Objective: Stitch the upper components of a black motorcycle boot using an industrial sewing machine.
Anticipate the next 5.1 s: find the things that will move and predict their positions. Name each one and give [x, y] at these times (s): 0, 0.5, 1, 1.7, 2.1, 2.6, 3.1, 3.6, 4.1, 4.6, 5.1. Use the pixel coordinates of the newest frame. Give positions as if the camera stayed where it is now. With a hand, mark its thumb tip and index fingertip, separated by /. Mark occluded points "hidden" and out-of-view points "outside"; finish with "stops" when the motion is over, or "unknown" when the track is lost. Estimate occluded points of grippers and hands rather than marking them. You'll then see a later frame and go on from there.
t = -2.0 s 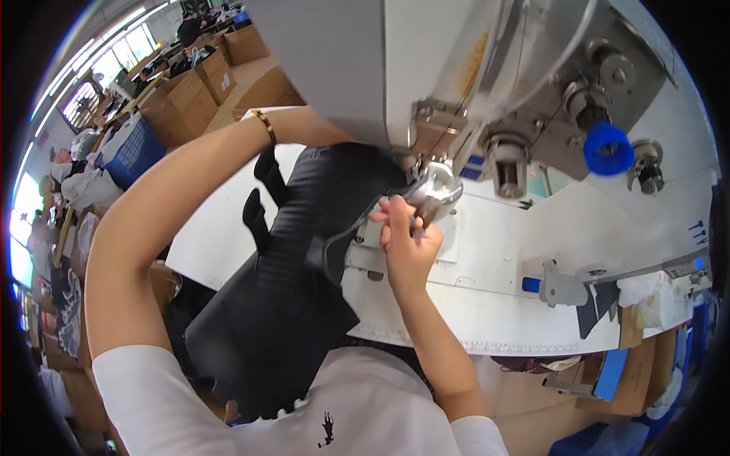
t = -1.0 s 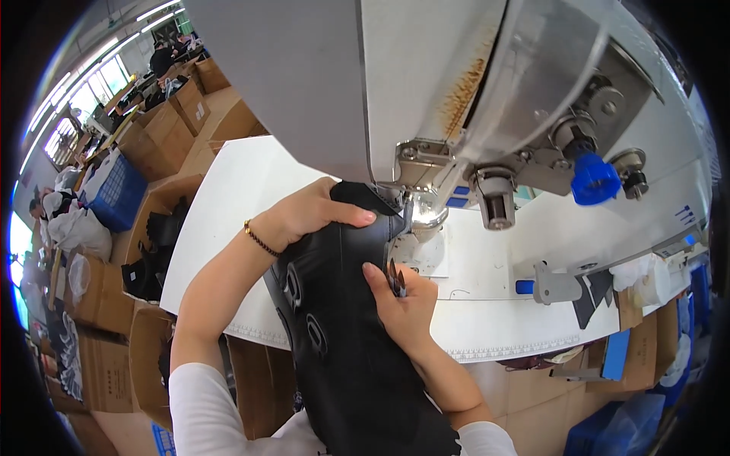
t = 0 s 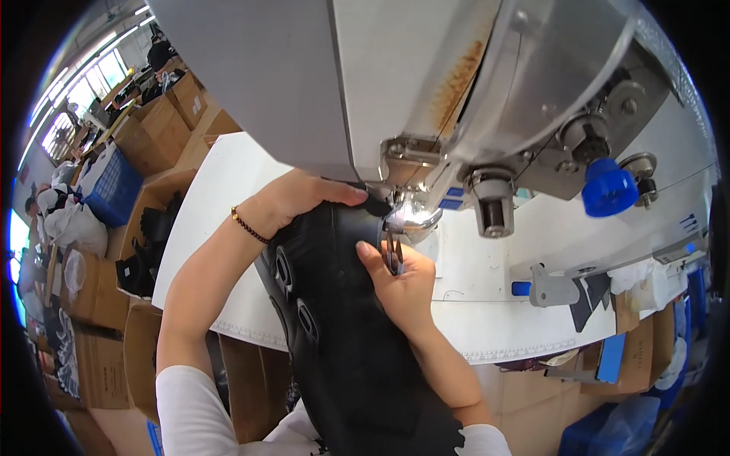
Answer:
black motorcycle boot upper: [348, 325] [378, 321] [415, 333] [425, 326] [425, 321] [424, 322] [424, 311] [405, 317] [372, 315] [362, 307] [345, 306]
metal thread snips: [392, 255] [416, 239] [451, 292] [463, 286] [467, 274] [464, 274] [465, 264] [456, 267] [424, 279] [424, 258] [414, 285]
left hand: [365, 200]/[373, 178] [361, 203]/[366, 199] [366, 246]/[383, 226] [365, 245]/[382, 234] [365, 241]/[377, 229] [372, 235]/[379, 220] [372, 225]/[380, 216] [377, 215]/[382, 206] [369, 198]/[376, 183] [303, 186]/[290, 138] [322, 310]/[296, 262]
right hand: [365, 246]/[383, 272] [392, 238]/[420, 269] [431, 298]/[446, 295] [438, 289]/[444, 284] [437, 282]/[441, 279] [439, 278]/[444, 278] [438, 265]/[445, 271] [430, 264]/[442, 281] [402, 264]/[411, 287] [396, 253]/[401, 276] [389, 264]/[387, 276]

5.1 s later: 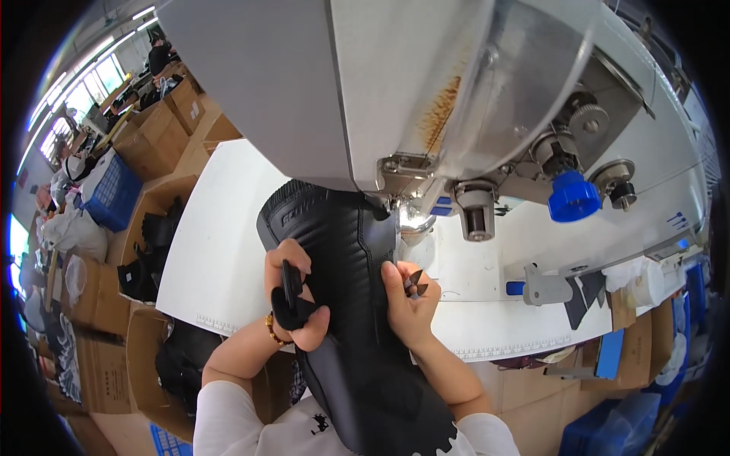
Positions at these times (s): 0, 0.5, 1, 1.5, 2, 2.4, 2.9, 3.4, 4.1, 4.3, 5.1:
black motorcycle boot upper: [348, 306] [346, 303] [349, 289] [353, 282] [364, 283] [351, 276] [348, 276] [338, 276] [338, 265] [335, 266] [325, 245]
metal thread snips: [413, 286] [411, 280] [411, 265] [417, 263] [429, 253] [420, 252] [423, 250] [419, 263] [423, 259] [422, 270] [418, 255]
left hand: [327, 310]/[302, 265] [319, 296]/[298, 250] [320, 281]/[301, 231] [324, 268]/[309, 222] [338, 276]/[318, 228] [313, 244]/[303, 182] [310, 232]/[304, 179] [312, 217]/[313, 203] [311, 180]/[316, 181] [314, 174]/[319, 174] [311, 140]/[322, 135]
right hand: [389, 266]/[387, 277] [388, 255]/[391, 279] [388, 241]/[392, 271] [390, 242]/[392, 257] [395, 236]/[398, 246] [392, 226]/[397, 255] [392, 229]/[400, 264] [387, 242]/[390, 265] [387, 240]/[392, 260] [386, 252]/[390, 265] [385, 232]/[390, 254]

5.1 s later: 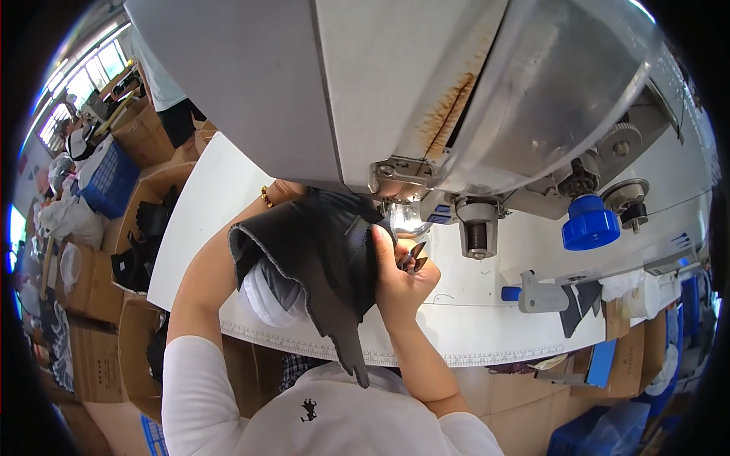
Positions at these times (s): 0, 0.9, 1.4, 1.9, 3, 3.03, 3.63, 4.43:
black motorcycle boot upper: [317, 245] [307, 227] [300, 222] [304, 214] [228, 232] [218, 241] [204, 276] [220, 275]
metal thread snips: [413, 259] [398, 263] [386, 263] [396, 257] [396, 269] [391, 266] [296, 280] [323, 262]
left hand: [307, 136]/[318, 130] [288, 98]/[311, 86] [254, 258]/[237, 218] [307, 229]/[296, 203] [176, 271]/[164, 252] [171, 272]/[158, 255] [180, 323]/[182, 314] [283, 357]/[271, 338]
right hand: [380, 233]/[384, 256] [378, 233]/[374, 248] [364, 242]/[357, 265] [372, 232]/[365, 258] [362, 260]/[353, 265] [360, 257]/[351, 262] [275, 281]/[278, 282] [305, 266]/[311, 265]

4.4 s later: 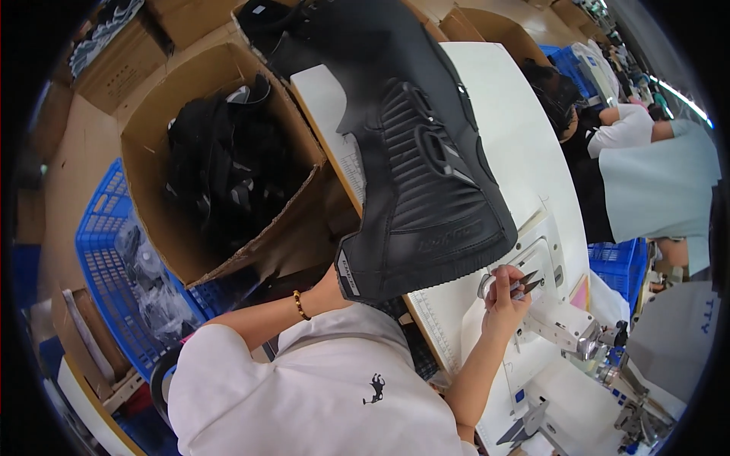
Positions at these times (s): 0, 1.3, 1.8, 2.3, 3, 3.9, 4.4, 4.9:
black motorcycle boot upper: [405, 154] [423, 168] [472, 198] [563, 167] [576, 273] [595, 224] [639, 230] [625, 230]
metal thread snips: [520, 286] [496, 294] [530, 317] [658, 210] [685, 244] [636, 243] [687, 304] [690, 309]
left hand: [377, 287]/[388, 263] [414, 193]/[428, 190] [429, 198]/[441, 200] [541, 143]/[564, 103] [590, 184]/[585, 134] [527, 223]/[517, 189] unknown
right hand: [504, 268]/[503, 270] [461, 282]/[461, 267] [499, 298]/[507, 273] [658, 179]/[628, 148] [666, 217]/[656, 216] [630, 228]/[644, 194] [663, 275]/[714, 230] unknown

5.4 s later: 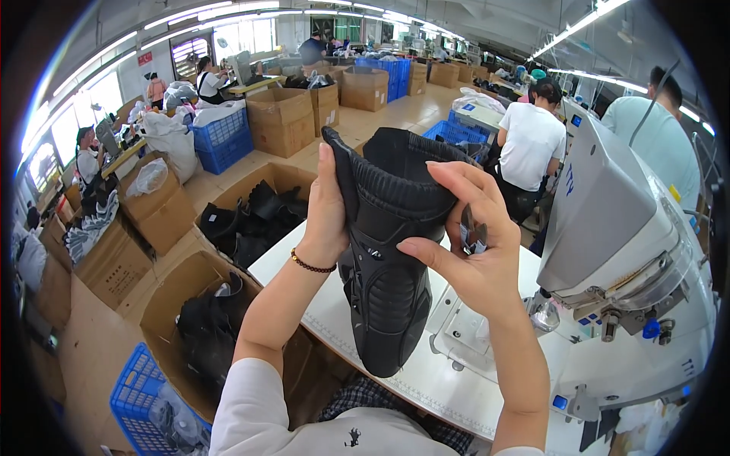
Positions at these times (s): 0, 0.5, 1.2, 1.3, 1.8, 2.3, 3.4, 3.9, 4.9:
black motorcycle boot upper: [386, 249] [427, 278] [412, 343] [411, 341] [398, 342] [392, 357] [391, 352] [395, 330] [363, 270]
metal thread snips: [472, 233] [482, 388] [514, 344] [516, 345] [517, 336] [507, 338] [512, 342] [505, 334] [397, 212]
left hand: [318, 149]/[368, 165] [379, 359]/[388, 339] [415, 413]/[416, 411] [408, 412]/[410, 410] [393, 412]/[406, 409] [396, 407]/[435, 403] [377, 412]/[428, 401] [384, 417]/[438, 394] [360, 290]/[351, 262]
right hand: [406, 253]/[436, 174] [466, 376]/[463, 365] [472, 351]/[489, 337] [474, 349]/[491, 335] [470, 348]/[485, 335] [460, 377]/[469, 354] [463, 360]/[473, 352] [459, 351]/[472, 350] [372, 234]/[383, 240]

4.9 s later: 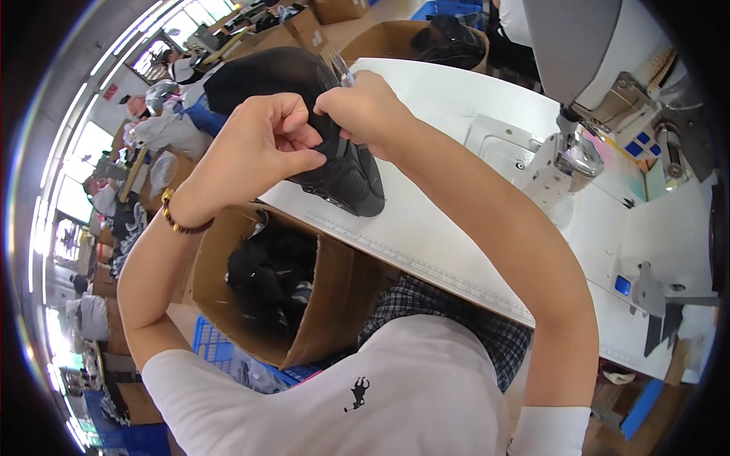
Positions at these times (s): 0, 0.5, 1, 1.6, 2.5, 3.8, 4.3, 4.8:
black motorcycle boot upper: [319, 142] [282, 131] [316, 122] [324, 128] [336, 139] [343, 130] [326, 181] [325, 191]
metal thread snips: [343, 72] [452, 133] [491, 194] [486, 199] [482, 204] [478, 181] [438, 162] [453, 188]
left hand: [317, 165]/[284, 135] [239, 118]/[197, 110] [292, 169]/[244, 150] [314, 188]/[269, 169] [320, 191]/[328, 128] [244, 142]/[292, 152] [261, 134]/[279, 133] [271, 124]/[297, 114]
right hand: [324, 104]/[341, 106] [427, 139]/[430, 148] [472, 196]/[471, 199] [465, 204]/[467, 208] [458, 208]/[461, 210] [437, 183]/[445, 171] [366, 203]/[413, 91] [383, 209]/[438, 108]

